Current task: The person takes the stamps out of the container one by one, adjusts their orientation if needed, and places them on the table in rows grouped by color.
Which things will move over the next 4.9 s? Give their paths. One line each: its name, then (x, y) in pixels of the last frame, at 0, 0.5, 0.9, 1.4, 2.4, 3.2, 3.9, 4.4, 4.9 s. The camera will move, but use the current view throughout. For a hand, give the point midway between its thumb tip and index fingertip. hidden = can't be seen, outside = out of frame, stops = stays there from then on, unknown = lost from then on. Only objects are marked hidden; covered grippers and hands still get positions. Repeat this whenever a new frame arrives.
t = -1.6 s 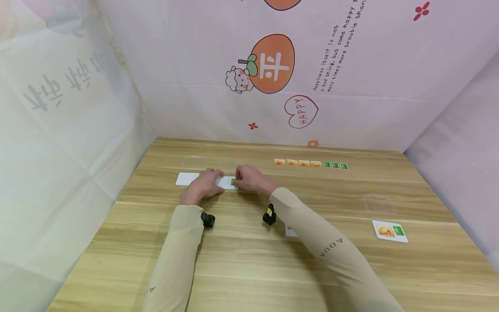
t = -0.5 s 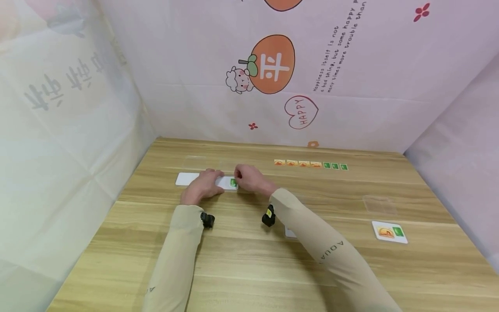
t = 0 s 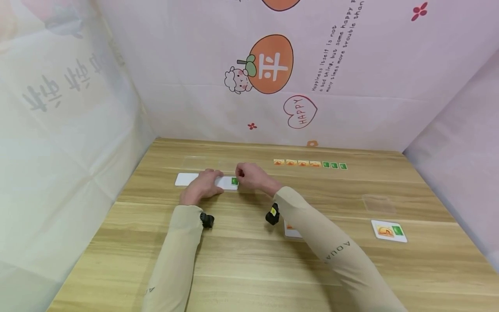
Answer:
green stamp: (235, 181) (236, 178) (240, 176) (244, 177) (258, 170) (271, 166) (281, 161) (289, 157) (296, 156)
right hand: (242, 177) (244, 176) (248, 174) (253, 174) (266, 168) (277, 164) (288, 158) (297, 153) (304, 153)

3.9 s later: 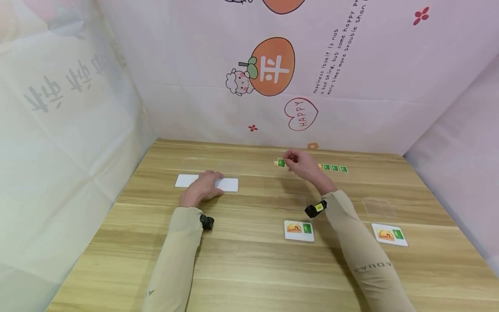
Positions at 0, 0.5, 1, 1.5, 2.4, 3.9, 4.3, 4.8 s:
green stamp: (281, 163) (290, 159) (297, 158) (302, 158) (312, 155) (322, 156) (326, 157) (329, 160)
right hand: (289, 160) (298, 155) (305, 156) (310, 156) (320, 153) (330, 153) (334, 154) (338, 158)

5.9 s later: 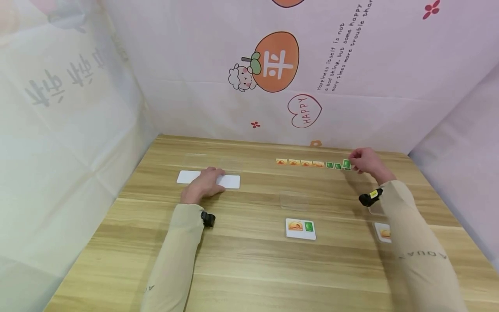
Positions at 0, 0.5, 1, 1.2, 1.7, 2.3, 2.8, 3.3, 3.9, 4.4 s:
green stamp: (346, 164) (351, 163) (355, 164) (358, 164) stops
right hand: (354, 160) (359, 160) (364, 161) (365, 161) (366, 165) (364, 167) (363, 166) (366, 163) (357, 159) (352, 161)

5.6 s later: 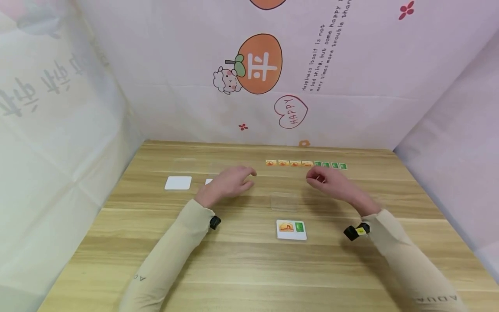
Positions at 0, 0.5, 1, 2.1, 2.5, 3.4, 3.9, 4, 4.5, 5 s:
left hand: (260, 179) (267, 191) (272, 202) (279, 226) (279, 230) (282, 233) stops
right hand: (312, 181) (304, 191) (299, 202) (293, 224) (294, 228) stops

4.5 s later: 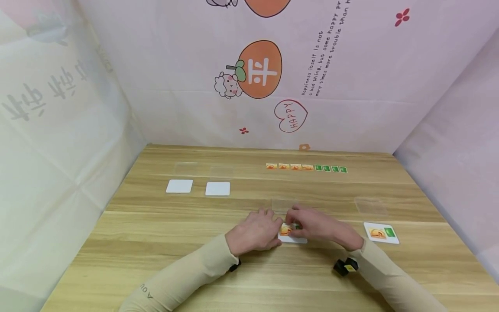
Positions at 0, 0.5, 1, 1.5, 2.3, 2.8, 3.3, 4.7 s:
orange-yellow stamp: (287, 230) (287, 230) (287, 230) (288, 231) (292, 221) (290, 222) (289, 217) (282, 194)
right hand: (294, 231) (294, 231) (293, 230) (295, 228) (302, 220) (301, 220) (299, 215) (291, 191)

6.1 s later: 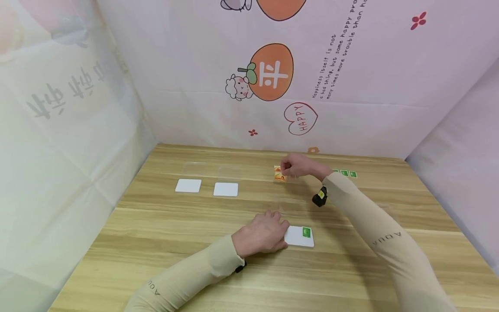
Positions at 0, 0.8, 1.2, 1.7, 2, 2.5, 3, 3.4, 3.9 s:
orange-yellow stamp: (280, 177) (272, 172) (270, 171) (269, 170) stops
right hand: (288, 174) (280, 169) (278, 168) (276, 167) (274, 166) (273, 165) (274, 164) (276, 165) (281, 169)

